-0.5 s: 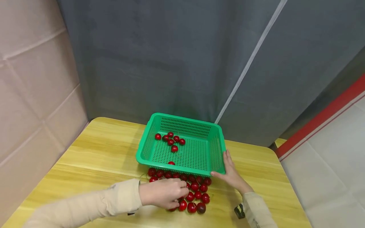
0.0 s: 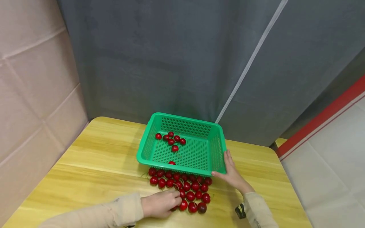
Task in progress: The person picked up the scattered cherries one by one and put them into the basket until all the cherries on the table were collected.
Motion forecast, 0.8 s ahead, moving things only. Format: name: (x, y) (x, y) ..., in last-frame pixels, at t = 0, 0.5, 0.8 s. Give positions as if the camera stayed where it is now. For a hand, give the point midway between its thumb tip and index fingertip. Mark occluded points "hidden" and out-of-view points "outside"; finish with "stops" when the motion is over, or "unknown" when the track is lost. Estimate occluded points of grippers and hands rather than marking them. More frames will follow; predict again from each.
red cherry: (173, 207) (174, 207) (180, 197)
left hand: (174, 211) (174, 211) (180, 200)

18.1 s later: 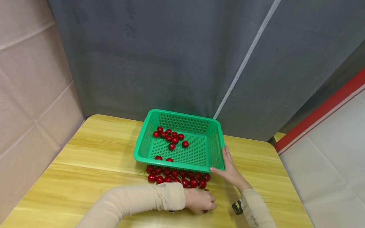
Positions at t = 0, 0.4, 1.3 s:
dark red cherry: (205, 209) (210, 209) (174, 129)
left hand: (207, 212) (211, 211) (173, 130)

